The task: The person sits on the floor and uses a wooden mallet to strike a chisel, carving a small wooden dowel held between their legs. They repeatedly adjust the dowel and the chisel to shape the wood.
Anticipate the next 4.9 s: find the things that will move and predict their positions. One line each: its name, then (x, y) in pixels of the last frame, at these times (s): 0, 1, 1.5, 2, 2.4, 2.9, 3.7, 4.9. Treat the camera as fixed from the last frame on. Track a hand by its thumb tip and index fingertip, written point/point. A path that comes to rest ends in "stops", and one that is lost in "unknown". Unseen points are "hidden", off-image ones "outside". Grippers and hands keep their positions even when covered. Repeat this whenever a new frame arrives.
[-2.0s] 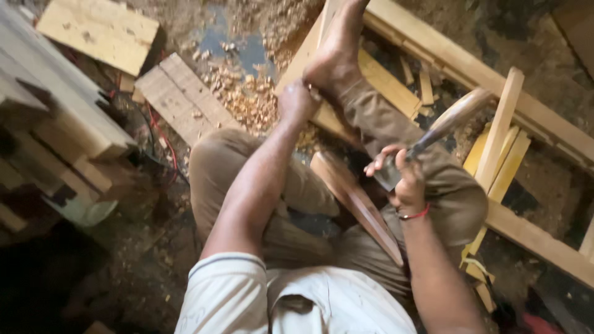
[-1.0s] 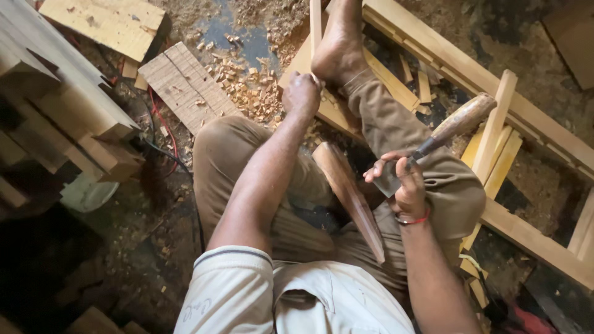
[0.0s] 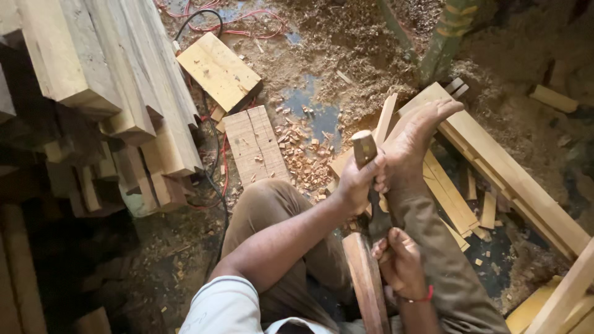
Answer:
chisel with wooden handle: (373, 186) (360, 178) (365, 184) hidden hidden hidden hidden hidden
tapered wooden mallet: (366, 283) (441, 282) (536, 222) (491, 221) (505, 221) (545, 209) (542, 203) (502, 193)
left hand: (385, 154)/(382, 157) (379, 181)/(372, 178) (389, 188)/(381, 184) (375, 186)/(369, 179) (370, 184)/(365, 177) (369, 180)/(365, 174) (370, 179)/(366, 174) (377, 181)/(375, 175)
right hand: (394, 227)/(388, 233) (420, 327)/(425, 283) (439, 278)/(494, 229) (453, 239)/(467, 217) (440, 255)/(466, 219) (466, 259)/(511, 216) (469, 258)/(518, 214) (456, 225)/(469, 187)

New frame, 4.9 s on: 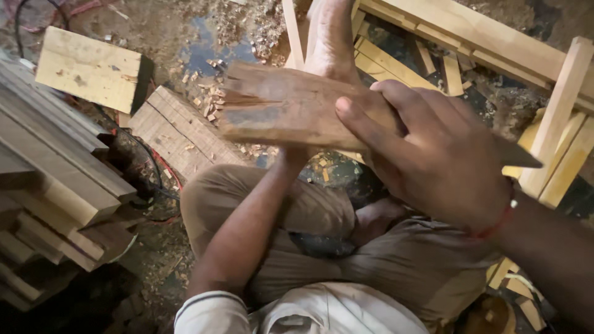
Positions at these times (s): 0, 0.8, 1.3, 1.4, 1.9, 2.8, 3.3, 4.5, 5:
chisel with wooden handle: hidden hidden hidden hidden (241, 63) hidden hidden hidden (229, 74)
tapered wooden mallet: (339, 116) (345, 107) (340, 106) (339, 105) (343, 90) (323, 77) (343, 91) (357, 104) (373, 223)
left hand: (309, 106)/(306, 99) (298, 105)/(297, 98) (287, 91)/(287, 83) (287, 91)/(287, 84) (260, 62)/(260, 56) (296, 101)/(296, 103) (308, 103)/(306, 102) (327, 109)/(324, 101) (254, 63)/(247, 73)
right hand: (362, 144)/(342, 101) (395, 155)/(381, 97) (387, 159)/(374, 96) (385, 158)/(374, 97) (382, 152)/(381, 85) (358, 112)/(325, 57) (371, 130)/(345, 76) (391, 146)/(374, 96) (367, 240)/(375, 198)

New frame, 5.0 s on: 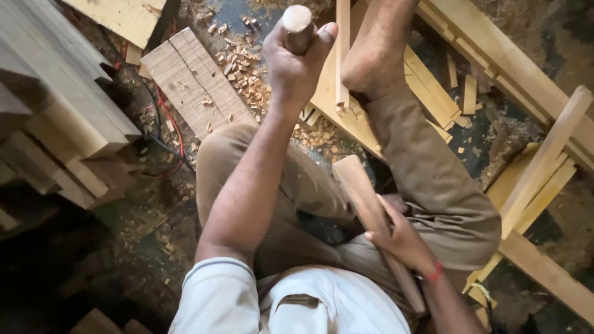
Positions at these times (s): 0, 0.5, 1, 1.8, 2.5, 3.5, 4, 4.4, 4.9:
chisel with wooden handle: (298, 35) (300, 55) (289, 62) (294, 70) (349, 88) (345, 81) (363, 84) (328, 69) (309, 64)
tapered wooden mallet: (376, 223) (369, 210) stops
pale wooden strip with notched ends: (343, 51) (345, 51) (355, 85) (390, 86) (393, 66) (380, 75) (364, 52) (361, 80) (358, 65)
left hand: (330, 32)/(316, 41) (323, 48)/(311, 49) (317, 52)/(306, 54) (321, 72)/(307, 65) (383, 103)/(374, 68) (383, 88)/(350, 57) (387, 81)/(345, 46) (352, 68)/(324, 31) (342, 57)/(321, 31)
right hand: (368, 238)/(381, 199) (341, 104)/(344, 89) (356, 134)/(362, 114) (371, 141)/(372, 129) (411, 167)/(407, 144) (391, 151)/(406, 148) (384, 129)/(395, 125) (382, 122)/(387, 121) (366, 126)/(373, 126)

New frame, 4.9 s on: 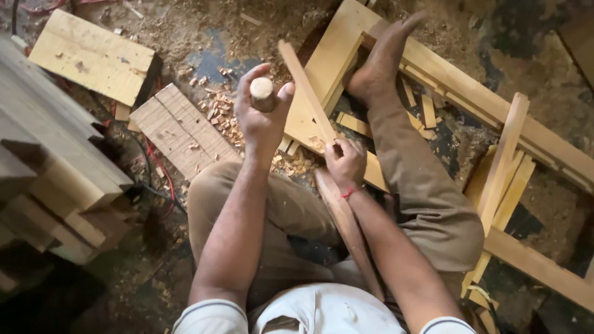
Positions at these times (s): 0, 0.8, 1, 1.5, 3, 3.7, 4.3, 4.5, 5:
chisel with wooden handle: (263, 96) (268, 95) (270, 97) (274, 97) (385, 123) (400, 117) (383, 126) (384, 127) (378, 134)
pale wooden strip with notched ends: (308, 93) (314, 85) (313, 86) (307, 96) (309, 123) stops
left hand: (291, 88)/(269, 69) (299, 86)/(281, 68) (299, 87)/(283, 70) (300, 88)/(284, 75) (399, 140)/(398, 99) (386, 138)/(398, 94) (405, 142)/(397, 102) (404, 146)/(399, 106) (391, 149)/(397, 106)
right hand: (329, 146)/(335, 145) (321, 150)/(333, 151) (321, 150)/(332, 151) (324, 148)/(332, 156) (373, 160)/(374, 162) (394, 154)/(396, 152) (402, 148)/(404, 153) (409, 144)/(411, 142) (439, 127)/(434, 122)

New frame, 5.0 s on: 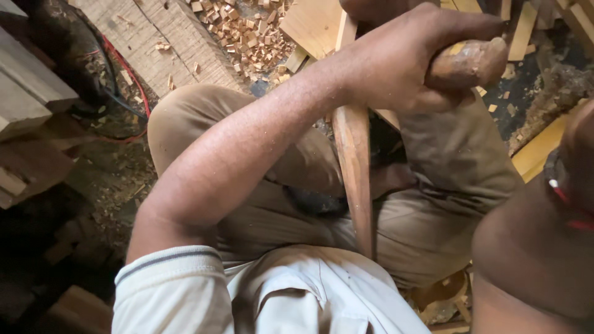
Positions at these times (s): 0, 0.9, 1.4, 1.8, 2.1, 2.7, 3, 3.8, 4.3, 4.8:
chisel with wooden handle: (450, 69) (421, 90) (426, 95) (419, 90) (429, 94) (417, 59) (416, 80) (424, 145) (501, 100) (551, 124)
pale wooden strip with notched ends: (345, 32) (345, 32) (345, 32) (345, 32) (345, 32) (345, 32) (345, 32) outside (495, 21) (413, 78)
left hand: (461, 100)/(513, 22) (426, 114)/(462, 56) (419, 119)/(462, 66) (402, 122)/(450, 66) (406, 130)/(456, 89) (421, 102)/(442, 49) (397, 86)/(405, 16) (327, 16)/(320, 8) (342, 64)/(353, 46) (315, 60)/(326, 51)
right hand: (569, 76)/(558, 63) (547, 72)/(519, 49) (485, 87)/(471, 44) (420, 103)/(426, 37) (368, 105)/(386, 28) (514, 87)/outside (392, 119)/(394, 115) (404, 176)/(397, 162) (470, 113)/(467, 112) (516, 124)/(515, 115)

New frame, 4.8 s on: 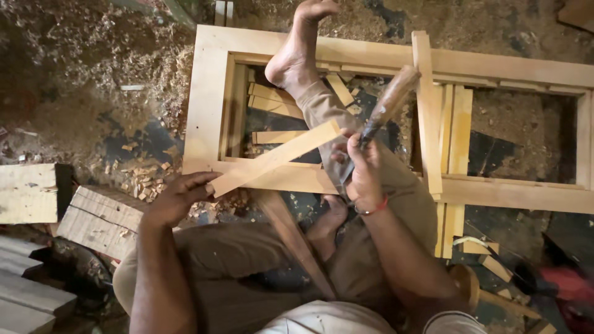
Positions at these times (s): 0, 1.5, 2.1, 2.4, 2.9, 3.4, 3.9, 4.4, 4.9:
chisel with wooden handle: (376, 122) (404, 115) (359, 135) (372, 173) (442, 210) (493, 192) (489, 172) (510, 173) (508, 172)
pale wooden strip with notched ends: (274, 159) (265, 171) (248, 181) (271, 199) (387, 209) (467, 158) (464, 141) (455, 141) (455, 141)
pale wooden strip with notched ends: (278, 137) (278, 137) (278, 137) (278, 137) (278, 137) (278, 137) (278, 137) (295, 134) (251, 143)
left hand: (214, 188)/(222, 178) (251, 202)/(247, 181) (145, 191)/(149, 185) (148, 181)/(157, 182) (280, 153)/(295, 157) (290, 156)/(304, 145) (269, 153)/(257, 141) (275, 130)/(276, 127) (222, 169)/(217, 154)
right hand: (354, 137)/(354, 132) (386, 126)/(387, 125) (349, 156)/(348, 149) (380, 211)/(365, 202) (431, 247)/(427, 235) (453, 210)/(459, 209) (460, 178)/(481, 185) (469, 182)/(488, 187) (478, 172)/(490, 180)

